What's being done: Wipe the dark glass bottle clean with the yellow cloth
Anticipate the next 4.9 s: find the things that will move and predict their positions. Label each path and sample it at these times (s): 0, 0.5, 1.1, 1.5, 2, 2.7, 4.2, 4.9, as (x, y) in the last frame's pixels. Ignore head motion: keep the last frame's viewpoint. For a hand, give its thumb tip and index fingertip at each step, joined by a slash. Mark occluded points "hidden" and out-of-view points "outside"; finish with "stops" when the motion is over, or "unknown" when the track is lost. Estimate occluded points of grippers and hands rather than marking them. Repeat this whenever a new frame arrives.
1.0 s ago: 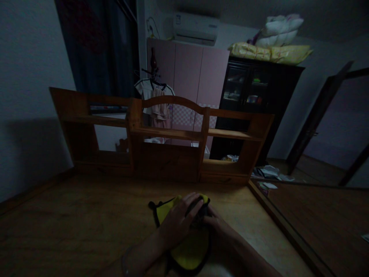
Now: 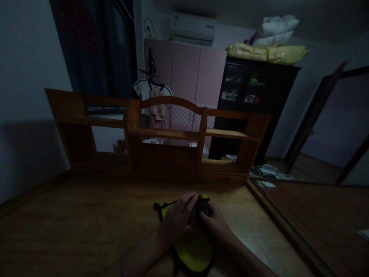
yellow cloth with gray back: (191, 242) (188, 238) (188, 238) (187, 240) (190, 242) (187, 242) (199, 225) (194, 228)
left hand: (200, 225)/(198, 197) (202, 231)/(202, 201) (196, 219)/(192, 192) (197, 225)/(191, 194) (201, 234)/(193, 196) (198, 226)/(192, 193) (190, 225)/(202, 200) (188, 218)/(196, 198)
right hand: (199, 213)/(197, 209) (201, 212)/(198, 210) (198, 209)/(195, 203) (199, 205)/(194, 205) (200, 198)/(191, 202) (199, 201)/(187, 207) (205, 209)/(203, 212) (196, 211)/(196, 200)

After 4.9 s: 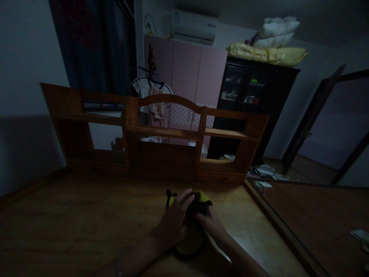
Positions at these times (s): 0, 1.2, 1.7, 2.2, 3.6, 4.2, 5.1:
dark glass bottle: (191, 211) (187, 212) (188, 208) (185, 210) (186, 205) (179, 196) (184, 214)
yellow cloth with gray back: (191, 227) (203, 205) (200, 199) (203, 204) (199, 198) (208, 193) (191, 211)
left hand: (185, 217)/(193, 197) (189, 212)/(187, 191) (188, 210)/(185, 189) (186, 213)/(185, 191) (187, 212)/(184, 189) (187, 203)/(177, 183) (196, 235)/(189, 199)
right hand: (193, 211)/(193, 199) (182, 236)/(182, 208) (189, 224)/(190, 207) (180, 240)/(185, 198) (190, 222)/(189, 194) (221, 186)/(220, 181) (195, 208)/(191, 196)

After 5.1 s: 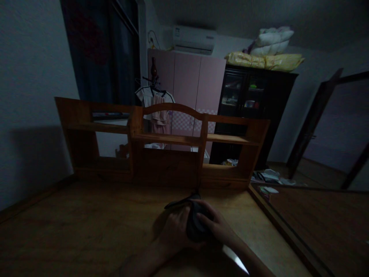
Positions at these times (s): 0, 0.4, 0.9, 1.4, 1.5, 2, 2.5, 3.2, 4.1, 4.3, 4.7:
dark glass bottle: (189, 221) (194, 224) (195, 212) (191, 205) (191, 205) (194, 219) (190, 213) (188, 212) (189, 214) (191, 215) (189, 213)
yellow cloth with gray back: (195, 218) (192, 215) (190, 204) (207, 217) (207, 216) (205, 221) (204, 223) (201, 224) (201, 228) (202, 230) (200, 228)
left hand: (201, 243)/(193, 206) (204, 243)/(197, 207) (199, 225)/(195, 198) (197, 217)/(187, 190) (197, 218)/(189, 191) (200, 238)/(192, 203) (197, 221)/(190, 201) (182, 209)/(187, 202) (184, 202)/(198, 206) (189, 205)/(199, 209) (185, 201)/(197, 208)
right hand: (199, 215)/(194, 202) (200, 215)/(195, 213) (202, 206)/(196, 207) (206, 207)/(196, 209) (206, 206)/(197, 207) (204, 205)/(193, 211) (201, 222)/(196, 198) (196, 219)/(196, 202) (192, 227)/(198, 200) (202, 209)/(198, 209) (192, 225)/(197, 202)

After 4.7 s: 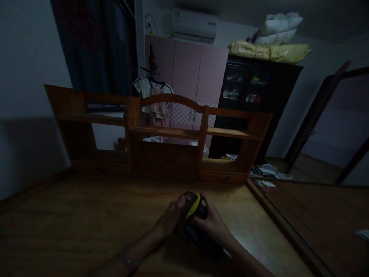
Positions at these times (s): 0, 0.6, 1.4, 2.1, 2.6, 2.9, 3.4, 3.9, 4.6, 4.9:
left hand: (184, 194)/(195, 201) (185, 195)/(195, 201) (183, 194)/(194, 202) (186, 197)/(195, 204) (185, 197)/(192, 207) (185, 197)/(193, 207) (189, 201)/(193, 208) (192, 209)/(194, 200) (185, 199)/(193, 204) (179, 192)/(196, 197)
right hand: (190, 218)/(196, 195) (191, 216)/(196, 194) (192, 214)/(196, 195) (195, 209)/(196, 195) (196, 209)/(196, 194) (195, 210)/(197, 193) (198, 204)/(195, 200) (196, 211)/(196, 196) (200, 202)/(196, 203) (195, 210)/(194, 197)

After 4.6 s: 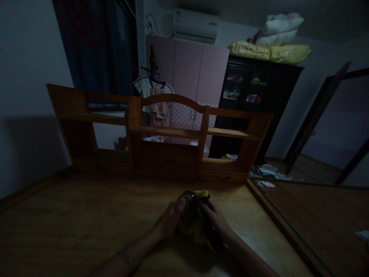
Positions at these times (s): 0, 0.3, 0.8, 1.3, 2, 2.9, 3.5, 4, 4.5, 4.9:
yellow cloth with gray back: (200, 221) (199, 222) (198, 221) (201, 223) (200, 212) (199, 218) (198, 221) (200, 218) (202, 217) (199, 216)
left hand: (185, 198)/(193, 203) (179, 191)/(196, 196) (186, 199)/(196, 202) (193, 212)/(196, 200) (190, 209)/(186, 193) (191, 204)/(186, 191) (192, 207)/(186, 187) (196, 215)/(189, 188) (194, 216)/(189, 190) (189, 206)/(183, 187)
right hand: (200, 201)/(196, 202) (195, 209)/(194, 196) (190, 225)/(196, 194) (197, 211)/(195, 198) (198, 208)/(195, 194) (192, 218)/(191, 201) (197, 214)/(194, 197) (201, 203)/(198, 192) (202, 203)/(199, 194) (195, 213)/(194, 194)

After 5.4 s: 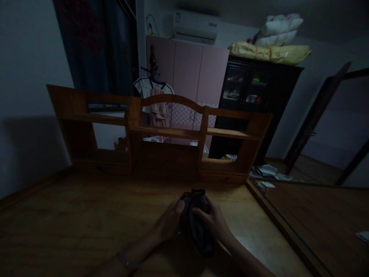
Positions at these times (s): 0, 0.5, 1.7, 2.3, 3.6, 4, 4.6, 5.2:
dark glass bottle: (186, 208) (184, 212) (186, 211) (183, 204) (180, 197) (180, 196) (181, 195) (179, 193)
yellow cloth with gray back: (199, 222) (200, 228) (200, 221) (196, 219) (191, 220) (188, 218) (191, 218) (187, 219)
left hand: (182, 200)/(190, 197) (188, 201)/(198, 202) (187, 204)/(194, 206) (183, 192)/(193, 198) (180, 187)/(189, 193) unknown
right hand: (193, 209)/(194, 198) (190, 221)/(195, 206) (193, 208)/(193, 203) (194, 210)/(193, 199) (189, 215)/(183, 198) (189, 220)/(186, 195) (191, 215)/(187, 196) (187, 223)/(182, 199)

